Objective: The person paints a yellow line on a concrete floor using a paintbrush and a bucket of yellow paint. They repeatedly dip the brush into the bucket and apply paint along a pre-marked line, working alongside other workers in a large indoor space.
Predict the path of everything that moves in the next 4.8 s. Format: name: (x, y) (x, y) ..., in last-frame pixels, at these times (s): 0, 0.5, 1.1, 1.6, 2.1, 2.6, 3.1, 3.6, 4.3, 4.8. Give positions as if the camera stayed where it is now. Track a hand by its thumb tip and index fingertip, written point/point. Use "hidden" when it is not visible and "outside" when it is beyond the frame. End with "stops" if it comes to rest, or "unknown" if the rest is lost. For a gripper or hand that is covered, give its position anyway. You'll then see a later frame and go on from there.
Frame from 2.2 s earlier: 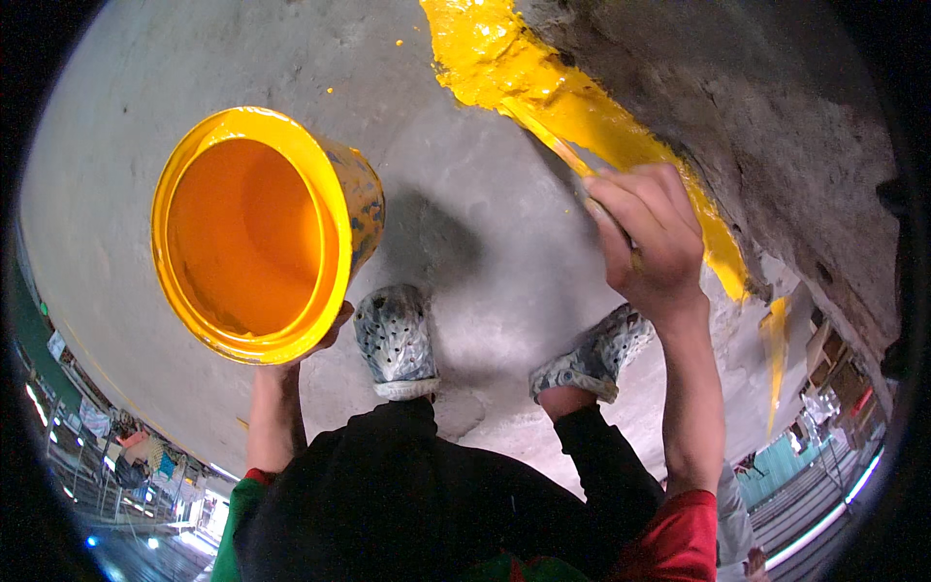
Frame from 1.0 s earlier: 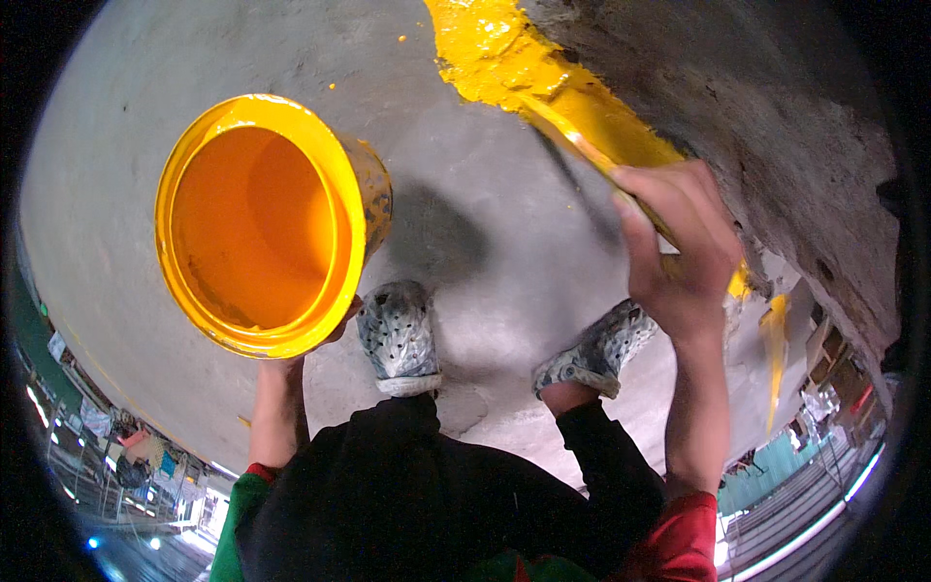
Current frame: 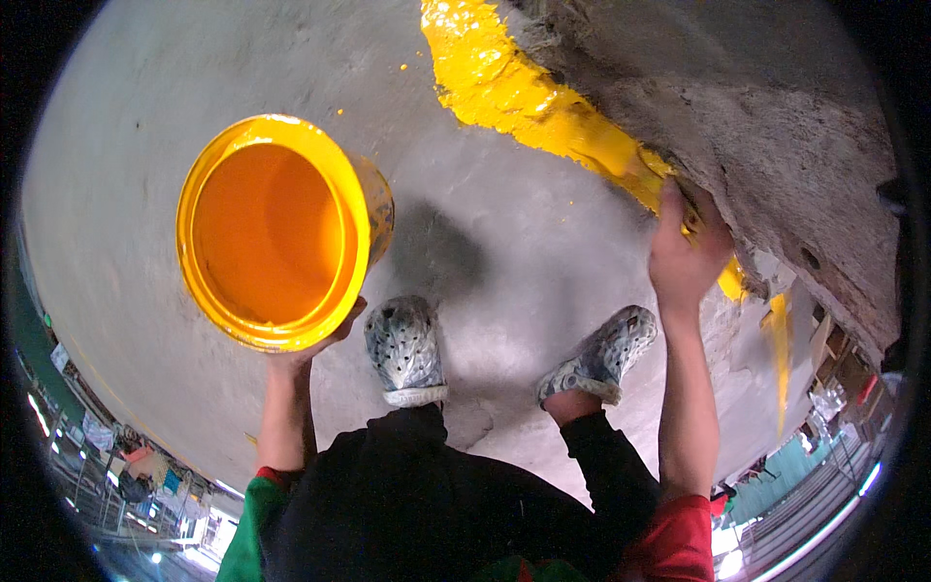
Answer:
yellow paintbrush: (662, 182) (700, 226) (470, 101) (465, 112) (479, 125) (541, 148) (547, 160) (531, 152) (553, 163) (658, 202)
left hand: (332, 310)/(290, 266) (349, 302)/(268, 246) (311, 308)/(284, 294) (315, 308)/(296, 299) (317, 317)/(301, 297) (319, 315)/(295, 296) (317, 311)/(295, 289) (309, 312)/(285, 292) (329, 310)/(276, 282) (344, 310)/(255, 273)
right hand: (665, 179)/(667, 173) (705, 235)/(710, 227) (500, 122)/(494, 102) (488, 134)/(481, 112) (509, 153)/(502, 137) (589, 188)/(576, 165) (581, 201)/(566, 176) (591, 200)/(573, 179) (610, 217)/(591, 190) (666, 211)/(663, 197)

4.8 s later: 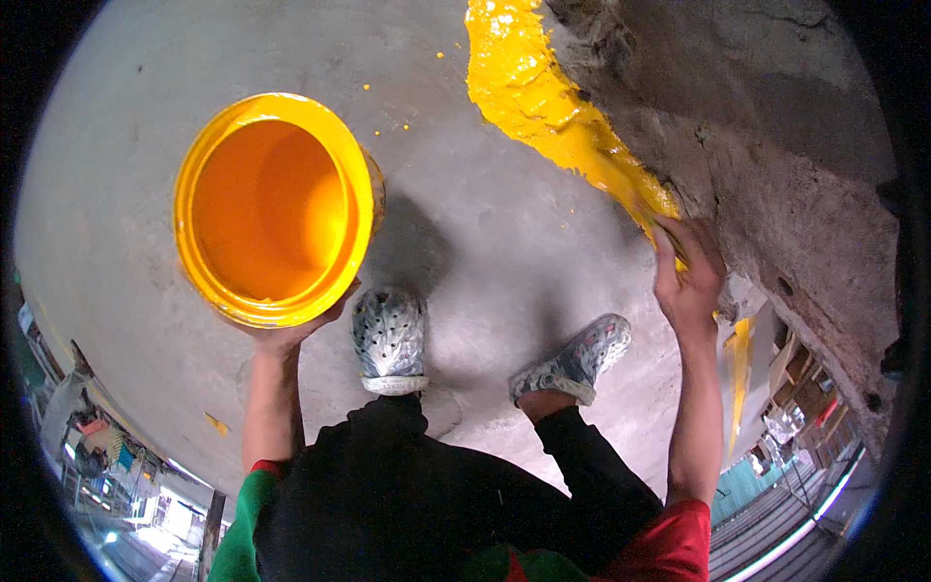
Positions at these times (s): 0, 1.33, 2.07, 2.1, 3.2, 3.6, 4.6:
yellow paint can: (276, 210) (306, 230) (295, 225) (296, 224) (291, 219) (303, 229) (678, 360)
yellow paintbrush: (655, 221) (500, 35) (505, 47) (502, 40) (505, 123) (704, 241) (720, 394)
left hand: (331, 291)/(246, 243) (328, 305)/(307, 276) (319, 290)/(311, 278) (320, 291)/(312, 279) (324, 291)/(263, 254) (364, 302)/(216, 217) (636, 383)/(709, 343)
right hand: (661, 230)/(660, 218) (518, 45)/(518, 34) (528, 77)/(528, 60) (526, 71)/(526, 55) (531, 155)/(525, 136) (724, 286)/(728, 267) (721, 408)/(725, 397)

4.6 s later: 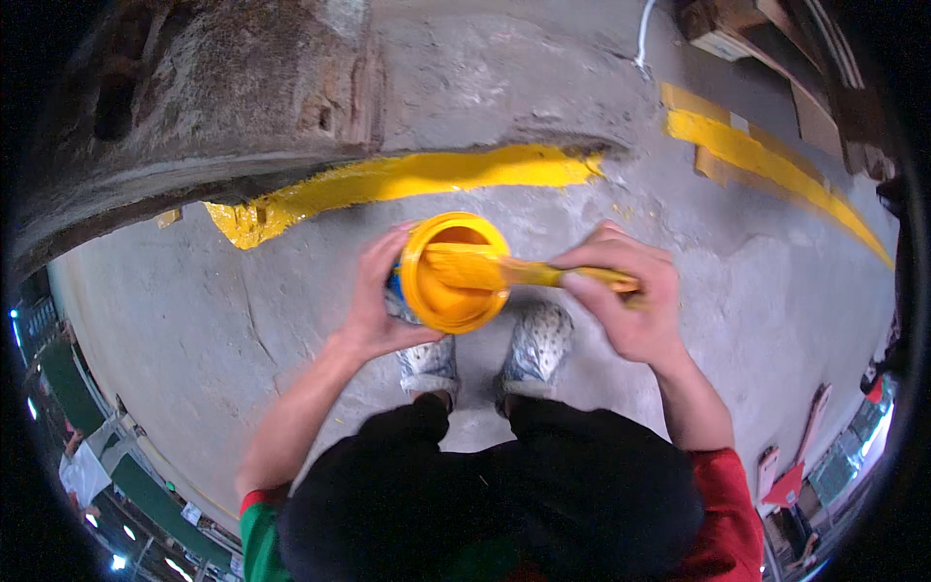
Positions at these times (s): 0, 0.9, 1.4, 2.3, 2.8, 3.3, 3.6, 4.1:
yellow paint can: (449, 274) (434, 267) (430, 277) (432, 269) (461, 260) (488, 232) (548, 232) (565, 236)
yellow paintbrush: (521, 272) (635, 187) (653, 184) (563, 179) (666, 178) (670, 180) (700, 173) (698, 171)
left hand: (447, 327)/(408, 237) (454, 317)/(379, 241) (452, 331)/(373, 253) (447, 325)/(371, 240) (473, 313)/(399, 221) (523, 301)/(418, 212) (565, 290)/(496, 198) (575, 290)/(523, 197)
right hand: (570, 289)/(561, 266) (644, 198)/(647, 188) (660, 200)/(663, 193) (586, 205)/(588, 192) (691, 182)/(691, 180) (695, 188)/(691, 185) (722, 180)/(718, 180) (713, 172)/(711, 171)

